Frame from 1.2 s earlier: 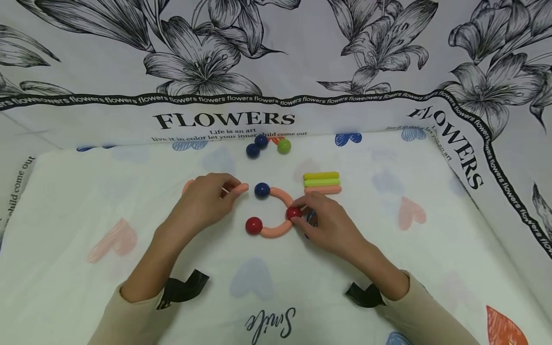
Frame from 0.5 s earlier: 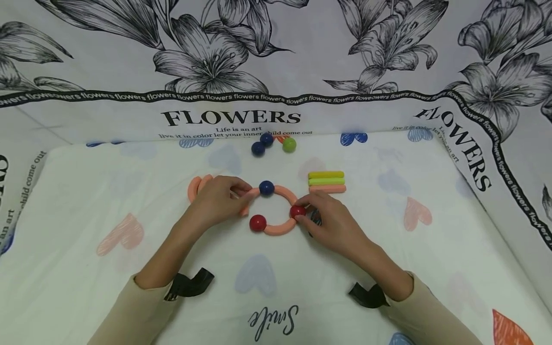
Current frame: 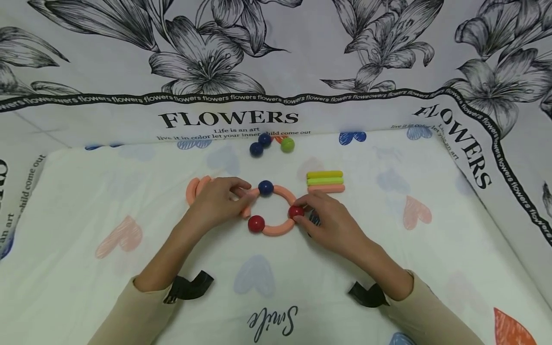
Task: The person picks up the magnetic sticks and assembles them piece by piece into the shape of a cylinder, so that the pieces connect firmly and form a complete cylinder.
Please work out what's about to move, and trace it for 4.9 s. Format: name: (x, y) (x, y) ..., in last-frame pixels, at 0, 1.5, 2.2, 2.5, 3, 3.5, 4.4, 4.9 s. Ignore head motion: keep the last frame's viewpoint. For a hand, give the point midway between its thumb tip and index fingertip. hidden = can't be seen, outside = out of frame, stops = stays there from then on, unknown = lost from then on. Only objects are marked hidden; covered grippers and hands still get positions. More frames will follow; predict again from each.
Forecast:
straight peach magnetic stick: (326, 189) (326, 189) (326, 189) (326, 189) (325, 189) (324, 190) (318, 198) (255, 196)
left hand: (248, 194) (243, 204) (243, 204) (244, 203) (238, 208) (241, 232) stops
right hand: (288, 216) (283, 220) (282, 221) (283, 222) (295, 201) (316, 192) (303, 198) (249, 200)

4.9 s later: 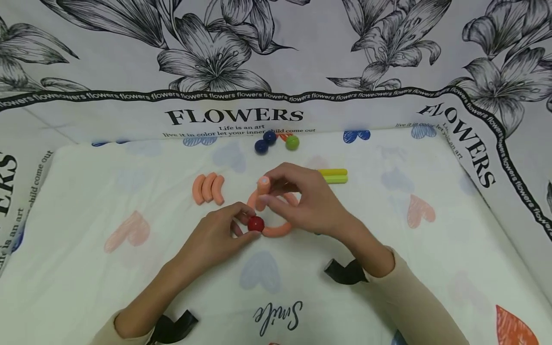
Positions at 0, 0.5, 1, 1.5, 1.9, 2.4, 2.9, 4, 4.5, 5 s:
straight peach magnetic stick: (262, 194) (252, 211) stops
lime green magnetic stick: (332, 179) (332, 179) (332, 179) (332, 179) (332, 179) (326, 180) (325, 184) (280, 166) (270, 166) (269, 171)
right hand: (256, 197) (243, 216) (245, 218) (255, 210) (297, 174) (317, 182) (317, 184) (273, 169) (265, 166) (262, 170)

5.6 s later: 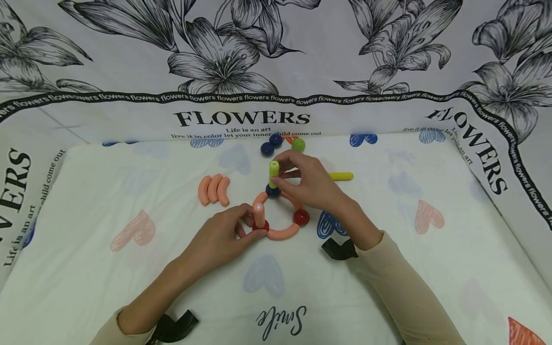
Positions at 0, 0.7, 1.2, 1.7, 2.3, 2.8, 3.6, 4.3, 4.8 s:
yellow magnetic stick: (339, 176) (339, 176) (339, 176) (328, 177) (332, 181) (321, 179) (309, 204) (305, 205) (304, 206)
right hand: (266, 175) (266, 176) (285, 174) (311, 179) (321, 183) (311, 181) (304, 206) (298, 209) (298, 210)

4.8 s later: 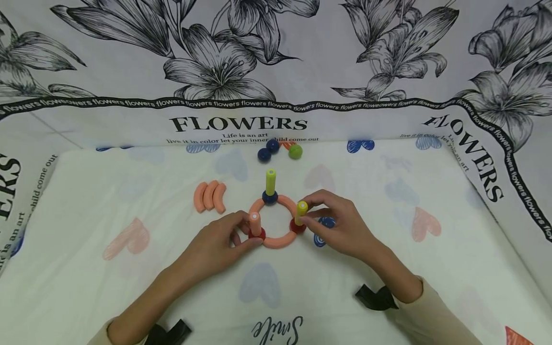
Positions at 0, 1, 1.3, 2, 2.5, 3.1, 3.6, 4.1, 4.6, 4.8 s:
right hand: (295, 217) (296, 219) (296, 219) (297, 220) (315, 186) (292, 140) (283, 151) (288, 156) (286, 153) (286, 151)

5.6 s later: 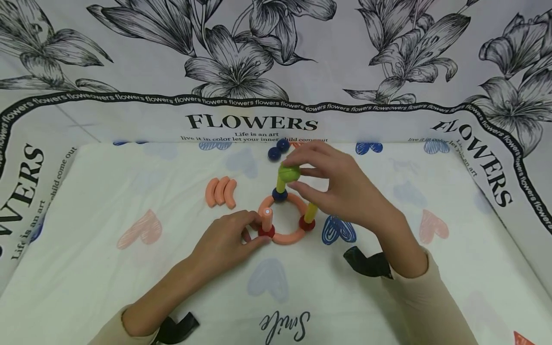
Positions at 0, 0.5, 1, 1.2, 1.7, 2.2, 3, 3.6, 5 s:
green magnetic ball: (289, 173) (272, 200) (267, 208) stops
right hand: (281, 178) (264, 209) (260, 216) (260, 216) (262, 217) (273, 198) (293, 154) (279, 133) (270, 150)

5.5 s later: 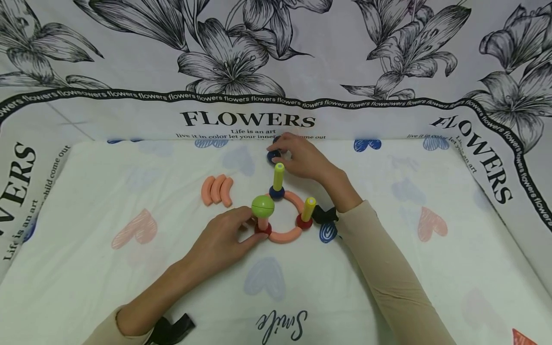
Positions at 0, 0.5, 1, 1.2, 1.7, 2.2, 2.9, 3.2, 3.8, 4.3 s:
dark blue magnetic ball: (273, 156) (277, 158) (278, 159) (280, 154) (289, 149) (288, 151) (281, 159) stops
right hand: (264, 157) (270, 160) (270, 161) (272, 157) (280, 152) (280, 155) (274, 164) (273, 166) (273, 166) (274, 162)

